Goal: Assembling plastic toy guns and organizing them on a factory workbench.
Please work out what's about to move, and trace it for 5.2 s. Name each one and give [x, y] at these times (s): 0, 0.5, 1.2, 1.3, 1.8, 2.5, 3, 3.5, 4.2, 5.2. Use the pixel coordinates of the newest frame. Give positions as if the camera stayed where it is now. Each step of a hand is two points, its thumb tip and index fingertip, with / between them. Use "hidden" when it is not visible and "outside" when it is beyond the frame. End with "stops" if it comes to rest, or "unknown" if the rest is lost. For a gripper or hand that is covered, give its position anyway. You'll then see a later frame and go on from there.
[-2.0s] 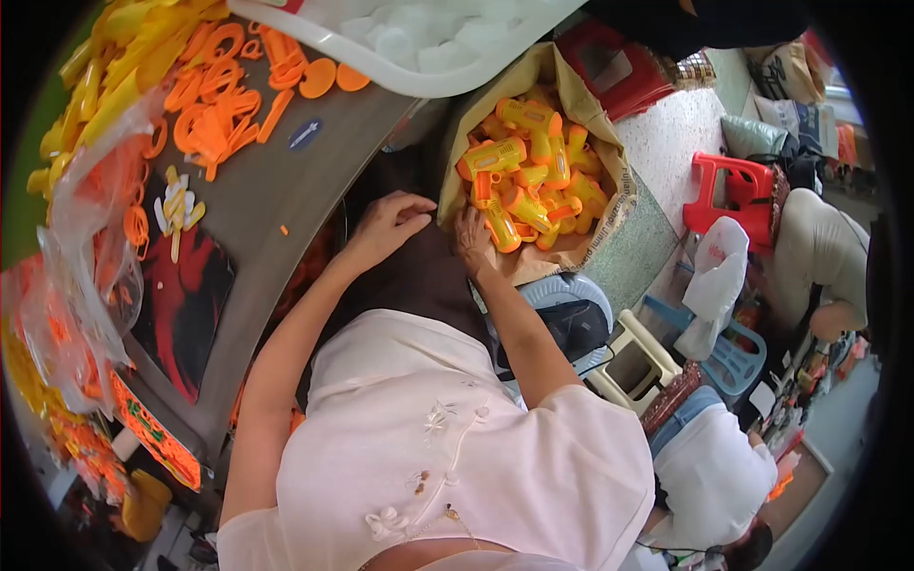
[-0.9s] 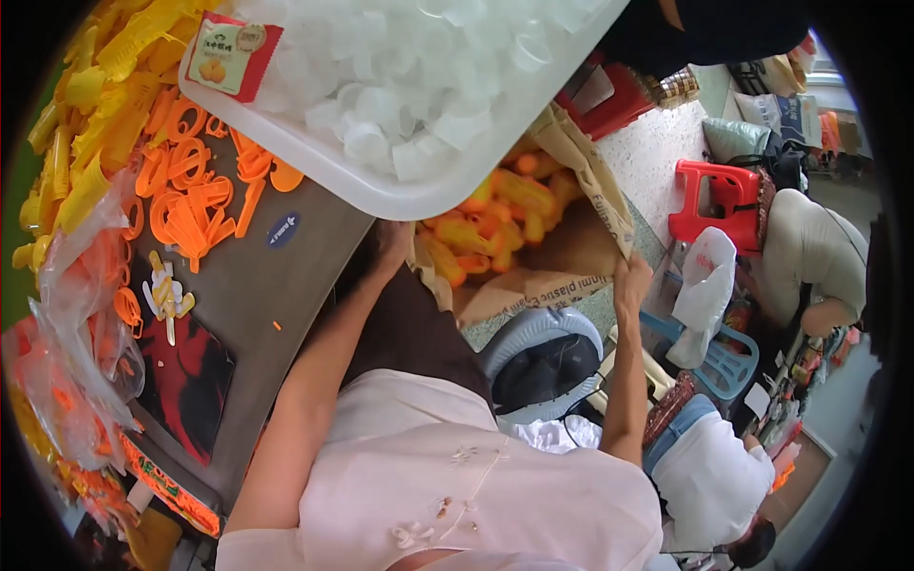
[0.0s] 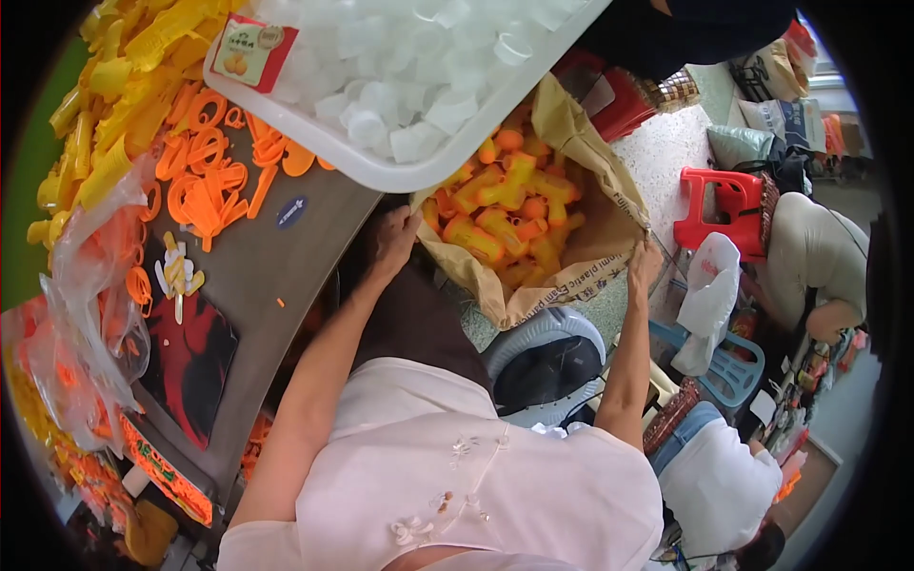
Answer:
brown paper sack of toy guns: [526, 211] [465, 245] stops
yellow toy gun shell half: hidden hidden hidden hidden hidden hidden [32, 243] [197, 362] [184, 332] [184, 325]
left hand: [419, 212]/[410, 225] [409, 311]/[410, 288] [233, 429]/[227, 420] [224, 429]/[218, 420] [185, 356]/[175, 347] [94, 144]/[81, 125] [52, 265]/[30, 254] [228, 392]/[221, 370] [278, 482]/[272, 484] [244, 451]/[240, 456]
right hand: [640, 231]/[641, 240] [586, 237]/[603, 227] [229, 309]/[215, 308] [233, 312]/[217, 312] [230, 316]/[218, 317] [228, 316]/[219, 315] [225, 318]/[215, 318] [233, 339]/[206, 332] [220, 321]/[187, 309] [219, 315]/[196, 305]

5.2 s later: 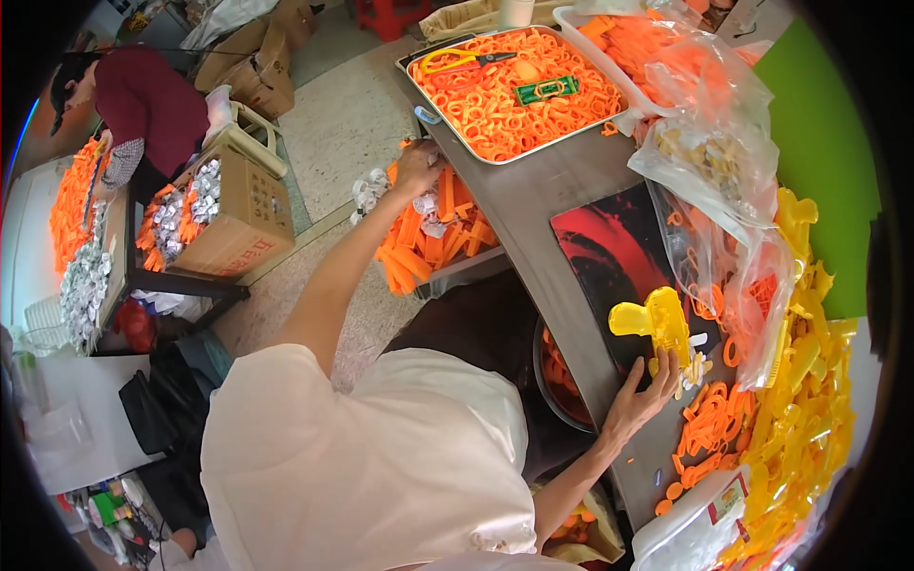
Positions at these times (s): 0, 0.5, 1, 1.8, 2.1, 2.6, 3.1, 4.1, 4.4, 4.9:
white motor unit with tube: hidden hidden hidden hidden [381, 192] [457, 224] [627, 399] [683, 374] stops
orange rectangular battery holder: hidden hidden hidden hidden hidden [439, 241] [569, 306] [734, 401] stops
left hand: [443, 162]/[436, 146] [463, 161]/[458, 145] [425, 186]/[429, 177] [379, 182]/[378, 174] [387, 206]/[379, 185] [453, 236]/[446, 196] [559, 407]/[579, 432] [649, 304]/[653, 282] [653, 310]/[666, 293] [625, 305]/[644, 285]

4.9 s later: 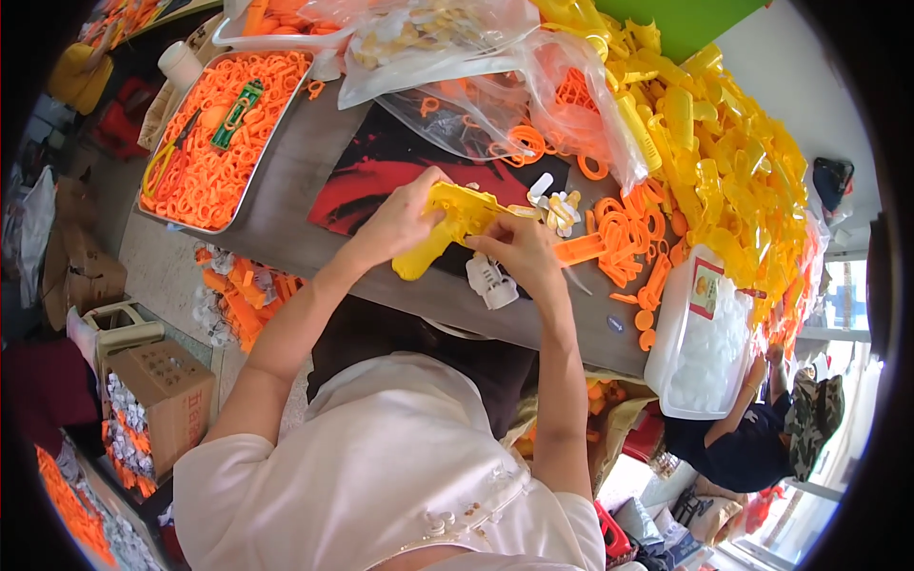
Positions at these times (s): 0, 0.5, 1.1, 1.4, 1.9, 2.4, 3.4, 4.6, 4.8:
yellow toy gun shell half: [457, 218] [463, 211] [480, 212] [479, 211] [484, 210] [484, 210] [466, 189] [452, 213] [452, 213]
orange rectangular battery holder: [578, 250] [558, 258] [567, 254] [587, 242] [557, 214] [576, 239] [565, 231] [557, 215] [559, 223]
left hand: [445, 219]/[449, 189] [470, 230]/[459, 222] [464, 225]/[451, 224] [461, 224]/[452, 224] [487, 195]/[478, 179] [485, 175]/[489, 148] [439, 177]/[448, 168] [503, 197]/[491, 184] [507, 176]/[499, 171]
right hand: [473, 243]/[485, 244] [585, 266]/[589, 236] [580, 272]/[582, 240] [593, 250]/[600, 229] [571, 222]/[575, 223] [581, 245]/[580, 240] [568, 240]/[568, 240] [538, 220]/[539, 215] [541, 226]/[533, 217]

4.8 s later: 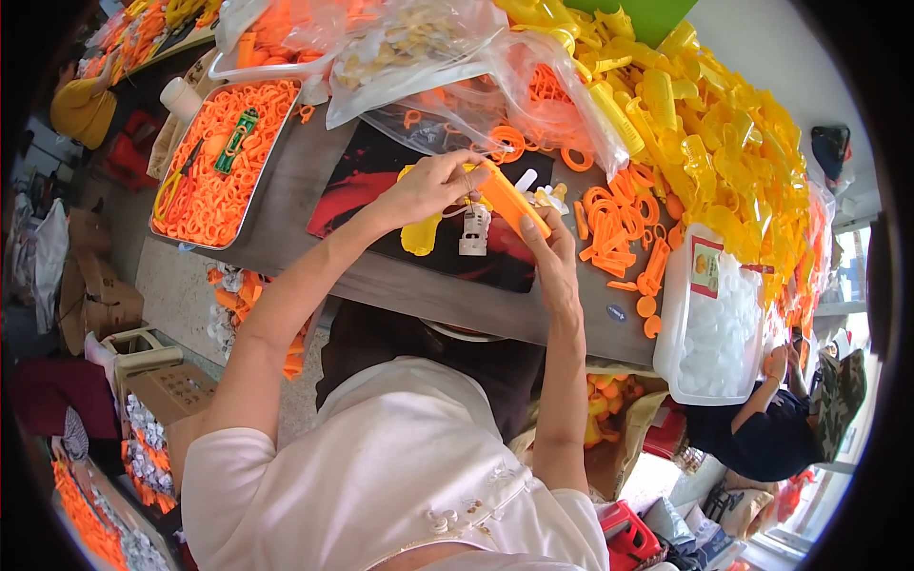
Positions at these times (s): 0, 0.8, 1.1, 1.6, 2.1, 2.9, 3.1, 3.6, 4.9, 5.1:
yellow toy gun shell half: [426, 211] [426, 211] [426, 211] [444, 187] [457, 192] [438, 203] [435, 205] stops
white motor unit with tube: [474, 230] [474, 230] [474, 230] [474, 230] [474, 230] [475, 232] [476, 232] [468, 240] stops
orange rectangular battery holder: [511, 200] [506, 217] [508, 208] [531, 213] [434, 216] [420, 225] [417, 213] [424, 217] stops
left hand: [486, 174]/[481, 171] [491, 179]/[481, 192] [480, 178]/[476, 182] [441, 236]/[439, 199] [435, 238]/[423, 186] [409, 252]/[416, 230] [417, 238]/[417, 220] stops
right hand: [523, 218]/[517, 212] [525, 215]/[516, 179] [583, 256]/[603, 237] [540, 241]/[541, 237] [432, 280]/[439, 259] [458, 238]/[483, 202] [470, 227]/[478, 197] [464, 220]/[467, 203] stops

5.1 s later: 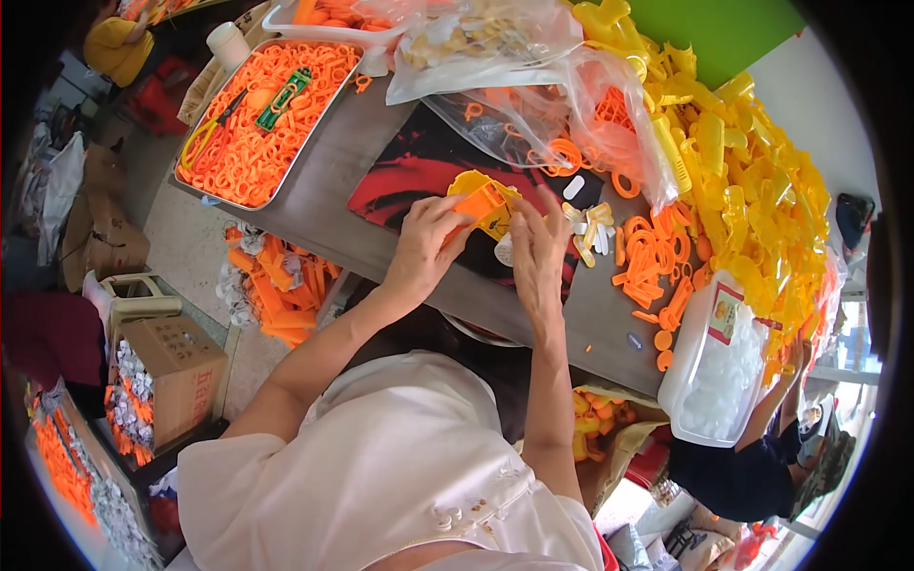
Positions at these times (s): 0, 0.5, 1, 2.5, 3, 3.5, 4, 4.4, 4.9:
yellow toy gun shell half: [484, 204] [508, 225] [506, 222] [509, 221] [510, 222] [506, 230] [503, 227] [501, 225] [504, 218]
white motor unit with tube: [506, 250] [544, 247] [539, 226] [516, 192] [521, 194] [531, 206] [533, 205] [528, 203] [516, 192]
orange rectangular battery holder: [471, 208] [477, 217] [483, 219] [447, 239] [450, 241] [449, 243] [448, 243] [443, 243] [436, 228]
left hand: [465, 235]/[469, 218] [496, 228]/[497, 214] [495, 222]/[496, 212] [509, 209]/[525, 174] [511, 212]/[530, 172] [509, 216]/[533, 187] [511, 214]/[534, 185] [507, 211]/[530, 182] [499, 205]/[520, 172]
right hand: [511, 223]/[518, 203] [527, 259]/[538, 227] [565, 211]/[542, 228] [493, 272]/[499, 266] [507, 233]/[514, 225] [497, 244]/[508, 222] [499, 234]/[508, 215] [497, 233]/[506, 214] [503, 245]/[544, 190]

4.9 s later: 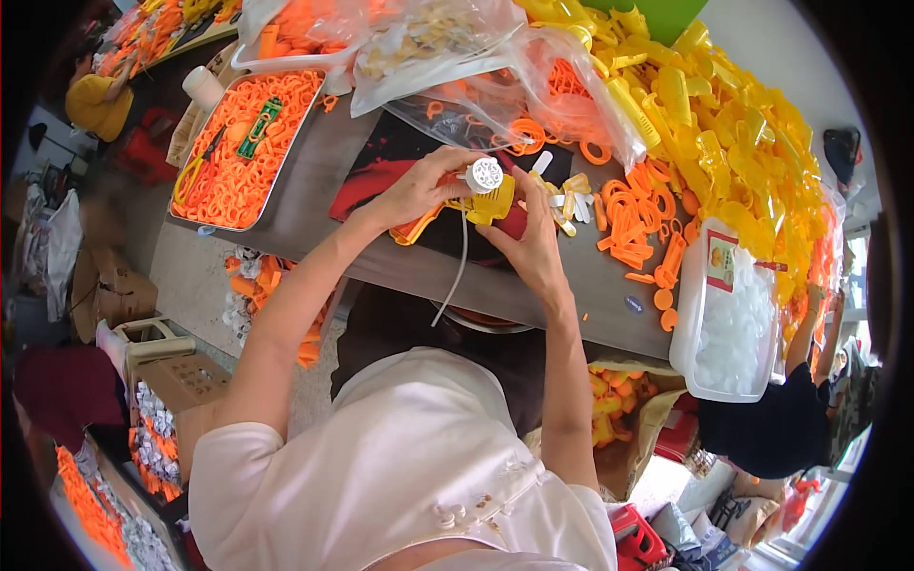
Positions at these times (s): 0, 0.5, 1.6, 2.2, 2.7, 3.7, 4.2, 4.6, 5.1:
yellow toy gun shell half: [478, 204] [470, 206] [456, 215] [462, 196] [465, 198] [467, 204] [465, 206] [451, 185] [453, 186]
white motor unit with tube: [483, 176] [491, 181] [469, 215] [490, 196] [494, 195] [498, 201] [485, 193] [476, 197] [477, 198]
orange rectangular battery holder: [416, 224] [417, 220] hidden [432, 201] [438, 199] [445, 234] [445, 190] [444, 195] [443, 203]
small orange ring trigger: hidden hidden hidden [657, 220] [515, 256] [471, 230] [448, 217] hidden hidden
left hand: [472, 192]/[486, 158] [468, 193]/[496, 168] [456, 224]/[476, 199] [448, 203]/[445, 187] [458, 196]/[454, 185] [472, 207]/[459, 187] [465, 199]/[458, 184] [464, 223]/[466, 210] [458, 219]/[464, 205]
right hand: [483, 231]/[513, 171] [481, 220]/[512, 166] [564, 238]/[576, 218] [649, 231]/[652, 228] [514, 266]/[518, 250] [483, 247]/[475, 225] [498, 213]/[505, 181] [486, 214]/[491, 186] [483, 218]/[491, 188]

